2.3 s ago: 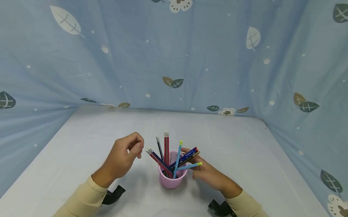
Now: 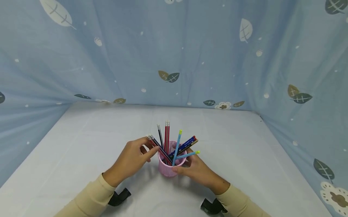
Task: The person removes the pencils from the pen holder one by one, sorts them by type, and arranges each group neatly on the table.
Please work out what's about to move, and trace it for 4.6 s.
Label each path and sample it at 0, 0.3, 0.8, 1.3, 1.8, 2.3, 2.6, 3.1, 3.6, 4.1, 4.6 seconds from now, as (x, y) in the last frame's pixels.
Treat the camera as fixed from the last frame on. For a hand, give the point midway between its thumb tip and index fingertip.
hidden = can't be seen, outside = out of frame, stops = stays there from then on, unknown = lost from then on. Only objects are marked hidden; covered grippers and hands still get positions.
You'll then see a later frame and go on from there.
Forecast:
red striped pencil: (161, 151) (159, 150) (158, 147) (155, 143) (151, 141) (149, 139) (149, 139) (147, 139) (146, 138) (145, 139) (141, 139)
left hand: (156, 151) (155, 148) (154, 146) (150, 140) (144, 133) (142, 132) (143, 132) (141, 130) (139, 129) (137, 128) (135, 126)

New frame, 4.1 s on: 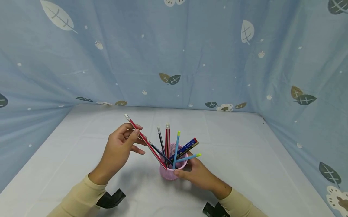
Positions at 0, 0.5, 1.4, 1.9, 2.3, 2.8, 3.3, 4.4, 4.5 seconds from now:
red striped pencil: (146, 142) (142, 142) (139, 145) (138, 150) (139, 154) (139, 156) stops
left hand: (138, 131) (136, 129) (138, 130) (141, 135) (142, 139) (142, 143) stops

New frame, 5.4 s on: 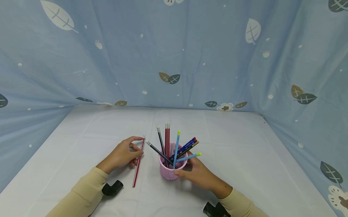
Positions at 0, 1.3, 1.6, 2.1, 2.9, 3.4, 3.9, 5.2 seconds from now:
left hand: (141, 147) (140, 148) (140, 147) (142, 143) (154, 147) (159, 154) (160, 155) (158, 153)

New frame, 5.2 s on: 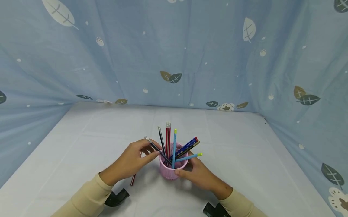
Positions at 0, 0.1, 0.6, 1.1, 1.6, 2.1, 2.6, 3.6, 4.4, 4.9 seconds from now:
dark blue striped pencil: (162, 153) (162, 152) (157, 147) (152, 143) (141, 133) (137, 132) (137, 136) (138, 146) (136, 155) (137, 160)
left hand: (159, 152) (159, 151) (155, 145) (148, 137) (136, 128) (132, 124) (134, 125) (138, 134) (139, 145) (140, 149)

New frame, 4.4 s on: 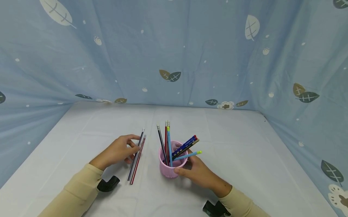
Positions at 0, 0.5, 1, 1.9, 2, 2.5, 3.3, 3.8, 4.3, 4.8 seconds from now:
left hand: (139, 144) (140, 148) (140, 148) (141, 148) (141, 148) (142, 142) (153, 138) (161, 142) (163, 147) (162, 148)

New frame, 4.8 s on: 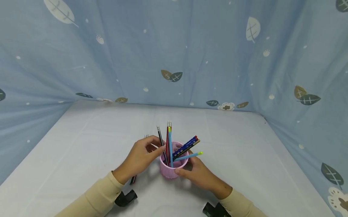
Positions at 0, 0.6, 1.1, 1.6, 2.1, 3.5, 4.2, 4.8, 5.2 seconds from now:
dark blue striped pencil: (163, 146) (163, 146) (162, 145) (160, 141) (150, 134) (139, 153) (137, 153) (137, 155) (136, 156)
left hand: (163, 148) (164, 148) (163, 145) (159, 140) (147, 127) (142, 139) (140, 141) (140, 143) (139, 144)

